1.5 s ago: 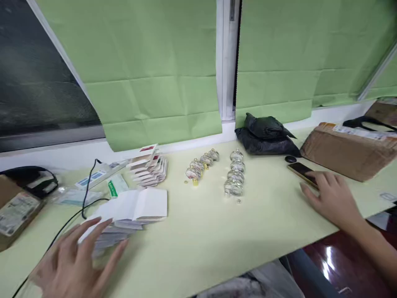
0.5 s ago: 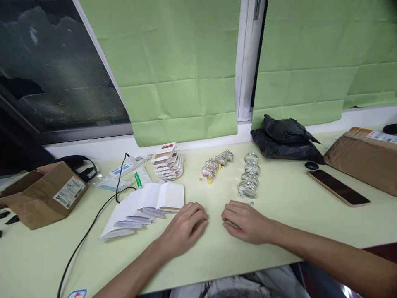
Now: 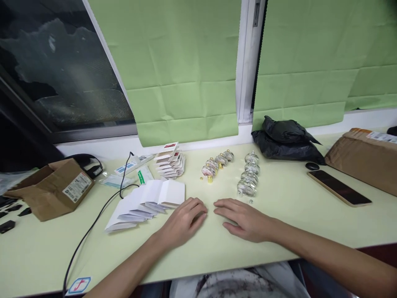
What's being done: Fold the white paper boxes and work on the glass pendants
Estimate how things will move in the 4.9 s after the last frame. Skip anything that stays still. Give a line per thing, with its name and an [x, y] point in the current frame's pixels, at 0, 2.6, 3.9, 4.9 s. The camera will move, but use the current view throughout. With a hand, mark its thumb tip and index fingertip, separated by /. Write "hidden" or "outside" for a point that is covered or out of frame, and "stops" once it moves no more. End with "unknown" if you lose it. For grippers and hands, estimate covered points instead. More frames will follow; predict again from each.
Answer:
white paper box with red picture: [168, 148] [177, 134] [213, 207] [212, 202]
left hand: [205, 215]/[210, 215] [180, 141]/[172, 134] [203, 218]/[211, 198] [207, 218]/[211, 195]
right hand: [226, 226]/[214, 214] [225, 224]/[213, 208] [221, 197]/[217, 186] [226, 205]/[214, 195]

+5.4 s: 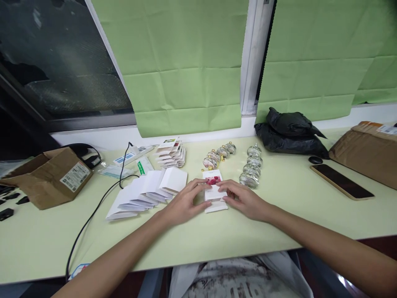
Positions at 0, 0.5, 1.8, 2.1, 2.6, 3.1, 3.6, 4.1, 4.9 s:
left hand: [210, 203]/[214, 189] [206, 205]/[211, 196] [210, 214]/[216, 193] [209, 212]/[213, 195] [210, 209]/[212, 195] [208, 202]/[213, 194] [209, 203]/[213, 195] [209, 203]/[213, 194] [208, 195]/[198, 178]
right hand: [226, 198]/[219, 193] [227, 200]/[220, 201] [225, 201]/[222, 202] [224, 205]/[224, 204] [224, 203]/[220, 202] [223, 199]/[218, 194] [220, 198]/[219, 199] [221, 197]/[219, 198] [221, 194]/[218, 178]

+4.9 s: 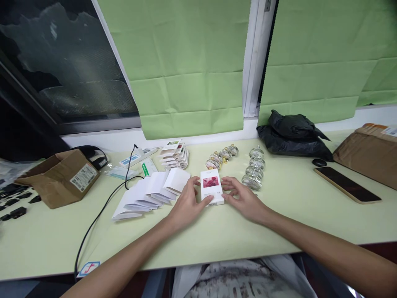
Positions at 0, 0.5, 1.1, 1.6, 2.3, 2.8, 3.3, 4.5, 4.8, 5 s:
white paper box with red picture: [212, 186] [214, 185] [217, 184] [215, 183] [214, 180] [214, 175] stops
plain white folded paper insert: [178, 180] [178, 180] [178, 180] [178, 180] [178, 180] [178, 180] [180, 179] [220, 201] stops
left hand: [211, 196]/[201, 180] [208, 192]/[204, 178] [213, 197]/[208, 185] [211, 193]/[209, 179] [211, 194]/[208, 177] [193, 186]/[189, 169] [188, 185]/[179, 169] [213, 207]/[207, 179] [215, 207]/[216, 194] [217, 210]/[216, 196]
right hand: [224, 195]/[221, 180] [225, 197]/[223, 175] [220, 204]/[223, 193] [227, 190]/[227, 187] [224, 191]/[220, 180] [228, 197]/[226, 180] [227, 201]/[229, 201] [230, 206]/[223, 196] [231, 203]/[229, 203] [230, 204]/[229, 201]

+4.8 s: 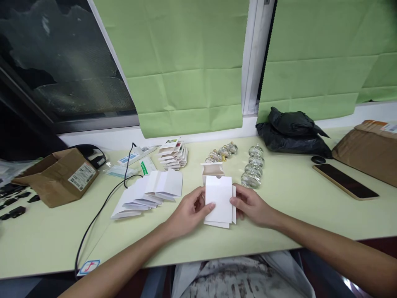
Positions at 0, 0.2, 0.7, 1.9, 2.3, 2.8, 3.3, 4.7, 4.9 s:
white paper box with red picture: [213, 171] [213, 171] [213, 171] [213, 171] [213, 171] [213, 171] [213, 182] [215, 186] [216, 186]
plain white folded paper insert: [219, 201] [220, 199] [218, 198] [221, 196] [221, 192] [221, 172] [216, 150] [213, 158] [215, 158]
left hand: [214, 205]/[214, 192] [215, 207]/[215, 194] [214, 208]/[213, 196] [211, 204]/[213, 192] [211, 201]/[209, 186] [202, 191]/[202, 174] [203, 181]/[205, 170] [206, 184]/[205, 175] [206, 184]/[205, 175]
right hand: [230, 200]/[227, 201] [229, 202]/[228, 198] [226, 208]/[229, 199] [227, 203]/[224, 192] [225, 202]/[224, 188] [226, 184]/[227, 167] [217, 163]/[222, 150] [216, 166]/[214, 160] [217, 166]/[215, 170]

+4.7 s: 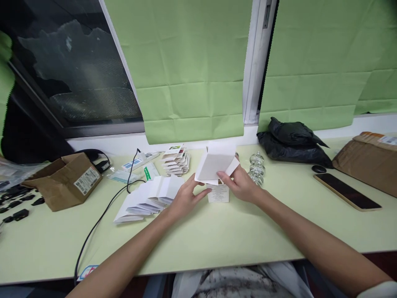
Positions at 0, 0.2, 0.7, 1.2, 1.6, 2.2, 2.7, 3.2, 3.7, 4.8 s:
white paper box with red picture: [218, 193] [219, 192] [216, 193] [203, 187] [198, 179] [208, 183] [208, 183] [208, 183] [207, 183] [208, 178]
plain white folded paper insert: [216, 166] [218, 165] [227, 156] [225, 168] [222, 216] [220, 218] [220, 218] [220, 218] [220, 218] [213, 211]
left hand: [208, 191]/[207, 182] [209, 191]/[208, 182] [208, 189]/[209, 181] [199, 185]/[196, 176] [195, 180]/[189, 170] [204, 184]/[199, 174] [200, 185]/[202, 176] [201, 183]/[193, 183] [200, 183]/[193, 181] [207, 217]/[201, 218]
right hand: [219, 173]/[217, 167] [220, 173]/[218, 177] [230, 167]/[230, 156] [228, 174]/[232, 169] [229, 219]/[233, 215] [217, 179]/[210, 177] [222, 178]/[219, 175] [220, 181]/[215, 176] [221, 181]/[214, 176] [218, 199]/[225, 206]

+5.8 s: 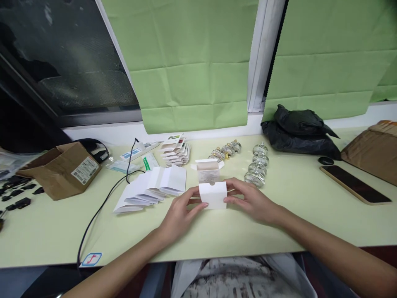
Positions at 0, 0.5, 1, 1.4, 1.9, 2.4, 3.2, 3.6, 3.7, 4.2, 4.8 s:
plain white folded paper insert: [213, 195] [213, 196] [214, 195] [223, 174] [217, 183] [212, 199] [215, 204] [213, 200] [214, 198] stops
left hand: [206, 204]/[206, 191] [206, 206]/[208, 193] [206, 205]/[209, 192] [191, 176]/[200, 168] [193, 177]/[201, 169] [190, 184]/[191, 185] [205, 193]/[200, 182] [206, 193]/[199, 178] [207, 195]/[199, 177] [207, 192]/[199, 174] [206, 195]/[204, 178]
right hand: [226, 200]/[217, 185] [225, 204]/[218, 186] [225, 203]/[217, 187] [230, 184]/[228, 169] [227, 192]/[222, 176] [223, 202]/[217, 188] [224, 202]/[220, 191] [223, 200]/[220, 187] [223, 200]/[220, 186] [224, 196]/[222, 184] [223, 200]/[220, 184]

